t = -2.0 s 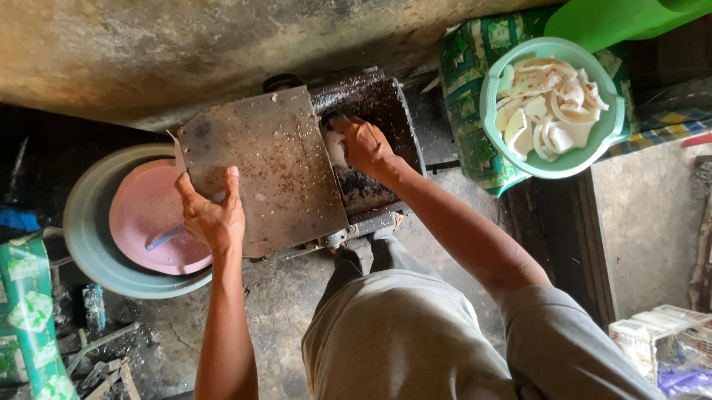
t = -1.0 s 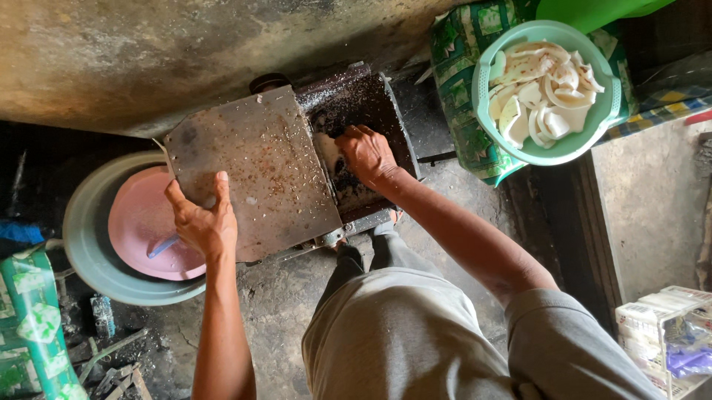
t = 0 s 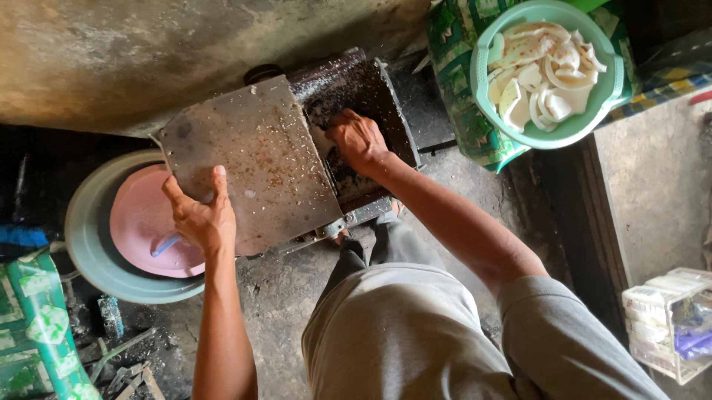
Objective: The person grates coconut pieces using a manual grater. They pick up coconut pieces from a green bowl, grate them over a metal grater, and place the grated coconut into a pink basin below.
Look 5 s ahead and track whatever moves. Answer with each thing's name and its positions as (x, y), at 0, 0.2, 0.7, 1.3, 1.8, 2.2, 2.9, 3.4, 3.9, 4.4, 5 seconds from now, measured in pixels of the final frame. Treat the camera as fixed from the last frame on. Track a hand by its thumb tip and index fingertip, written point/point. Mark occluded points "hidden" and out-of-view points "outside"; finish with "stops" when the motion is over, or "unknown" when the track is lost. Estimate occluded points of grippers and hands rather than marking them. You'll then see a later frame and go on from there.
large curved coconut piece: (513, 103) (513, 103) (513, 103) (513, 103) (531, 95) (545, 79) (331, 161) (201, 164) (219, 176) stops
broken half of coconut piece: hidden hidden hidden hidden hidden hidden (371, 175) (373, 115) (339, 127) stops
left hand: (218, 170)/(178, 175) (217, 172)/(177, 175) (218, 169)/(175, 174) (203, 175)/(166, 189) (185, 175)/(172, 188) (233, 164)/(169, 165) (321, 150)/(314, 136) (193, 150)/(182, 148) (214, 170)/(194, 167) stops
right hand: (337, 138)/(333, 142) (336, 136)/(332, 142) (334, 138)/(334, 146) (516, 87)/(536, 71) (544, 90)/(540, 78) (605, 87)/(598, 58) (378, 153)/(346, 110) (389, 109)/(381, 82) (342, 125)/(353, 115) (356, 121)/(335, 98) (346, 119)/(336, 108)

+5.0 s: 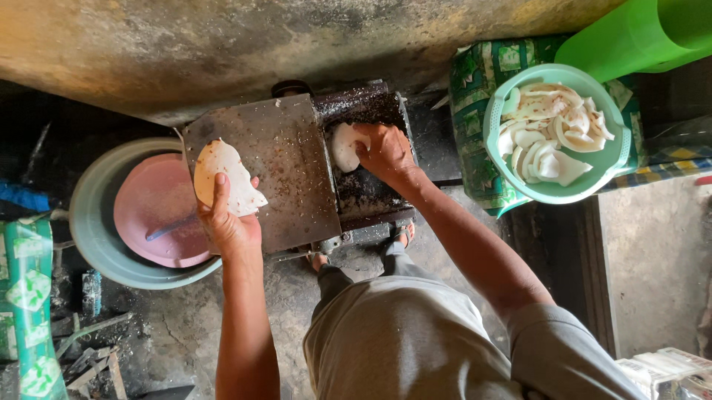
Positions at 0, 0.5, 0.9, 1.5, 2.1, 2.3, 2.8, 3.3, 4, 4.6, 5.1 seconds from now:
broken half of coconut piece: (346, 147) (342, 151) (347, 135) (337, 141) (352, 138) (340, 145) (337, 148) (339, 160) stops
left hand: (220, 173)/(205, 167) (220, 170)/(203, 164) (224, 172)/(204, 166) (227, 171)/(208, 164) (228, 169)/(207, 163) (228, 169)/(207, 162) (229, 166)/(207, 160) (232, 167)/(213, 159) stops
right hand: (358, 143)/(350, 131) (352, 149)/(346, 133) (362, 150)/(356, 126) (350, 159)/(346, 138) (367, 141)/(358, 124) (350, 144)/(347, 135) (345, 151)/(356, 142) (352, 170)/(345, 159) (351, 167)/(342, 155) (350, 145)/(345, 145) (340, 156)/(344, 150)

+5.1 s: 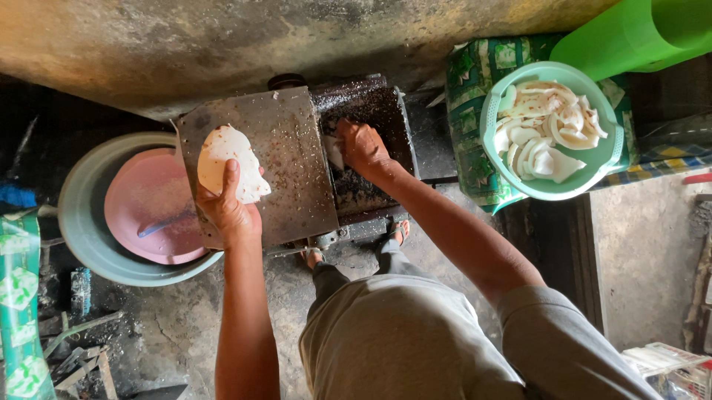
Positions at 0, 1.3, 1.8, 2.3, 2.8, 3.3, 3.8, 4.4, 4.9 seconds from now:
large curved coconut piece: (230, 164) (231, 165) (232, 165) (311, 175) (366, 133) (351, 136) (339, 138) (337, 145) (336, 148)
left hand: (232, 159)/(213, 151) (235, 160)/(214, 153) (233, 159)/(214, 152) (324, 187)/(307, 153) (252, 156)/(167, 139) (263, 163)/(179, 143) stops
right hand: (337, 151)/(340, 144) (346, 151)/(346, 155) (346, 145)/(343, 153) (337, 160)/(317, 122) (385, 139)/(376, 116) (367, 142)/(361, 124) (357, 144)/(350, 131) (347, 149)/(355, 143) (341, 153)/(346, 148)

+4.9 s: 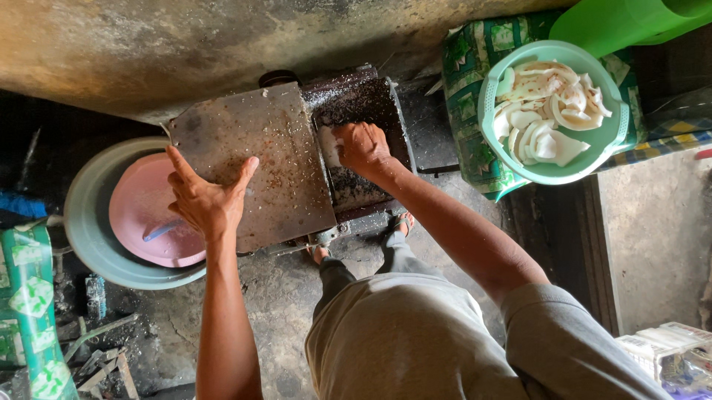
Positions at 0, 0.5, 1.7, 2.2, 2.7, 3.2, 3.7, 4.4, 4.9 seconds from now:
large curved coconut piece: (330, 144) (328, 143) (332, 147) (329, 148) (330, 142) (326, 146) (337, 145) (307, 157) hidden
small brown-speckled coconut scrap: hidden hidden hidden hidden hidden (546, 146) (550, 147) (554, 148) (549, 121)
left hand: (258, 164)/(171, 149) (258, 164)/(171, 150) (254, 166)/(169, 149) (254, 165)/(169, 150) (252, 164)/(170, 149) (252, 163)/(170, 148) (259, 159)/(179, 146) (219, 162)/(191, 200) (241, 161)/(178, 152)
right hand: (336, 149)/(341, 144) (341, 149)/(345, 141) (346, 138)/(340, 138) (342, 143)/(342, 139) (343, 144)/(339, 141) (340, 149)/(336, 152) (346, 150)/(346, 155) (533, 158)/(552, 135) (560, 127)/(559, 112)

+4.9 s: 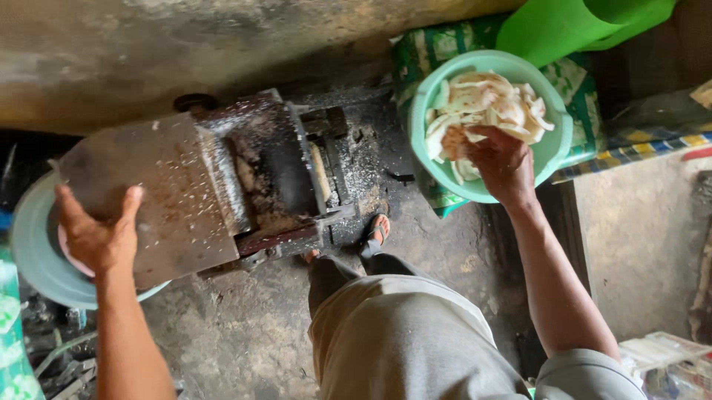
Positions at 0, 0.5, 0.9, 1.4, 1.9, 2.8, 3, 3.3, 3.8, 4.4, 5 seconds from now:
small brown-speckled coconut scrap: (455, 142) (239, 170) (235, 178) (225, 178) (233, 166) (226, 171) (231, 171) (240, 169) (246, 165) (231, 160) hidden
broad white coconut slice: (504, 161) (504, 161) (504, 161) (504, 161) (504, 161) (504, 161) (504, 161) (504, 161) (504, 161) (504, 161) (477, 164)
right hand: (466, 149)/(464, 132) (256, 162)/(252, 164) (253, 175)/(252, 173) (248, 175)/(246, 176) (257, 166)/(256, 163) (245, 170)/(250, 173) (248, 170)/(249, 172) (261, 176)/(257, 175) (267, 169)/(264, 173) (254, 161)/(248, 161) (476, 155)/(468, 155)

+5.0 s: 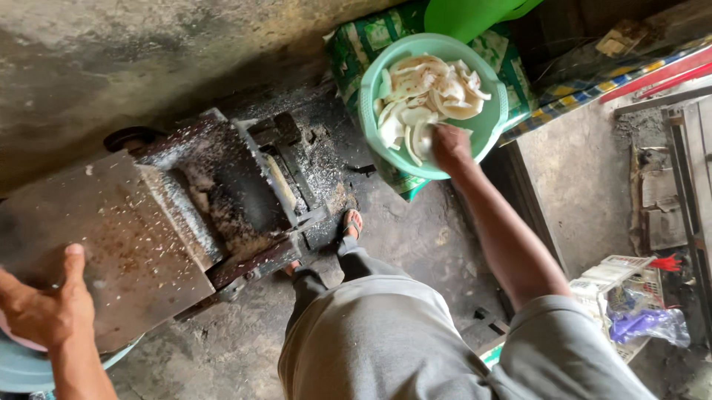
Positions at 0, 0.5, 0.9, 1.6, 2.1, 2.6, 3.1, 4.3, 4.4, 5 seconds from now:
broad white coconut slice: (432, 142) (443, 143) (411, 136) (157, 239) (179, 191) (177, 189) (165, 190) (176, 188) (180, 186) (188, 216)
left hand: (71, 246)/outside (71, 248)/(10, 263) (69, 250)/outside (172, 244)/(178, 219) (85, 244)/(25, 237) (94, 262)/outside (96, 260)/outside (94, 261)/outside (95, 261)/outside (99, 259)/outside
right hand: (430, 134)/(422, 135) (453, 154)/(455, 128) (429, 130)/(425, 119) (219, 212)/(207, 159) (221, 187)/(204, 148) (218, 186)/(203, 160) (203, 192)/(187, 164) (205, 175)/(202, 161) (202, 174)/(194, 159) (212, 208)/(215, 188)

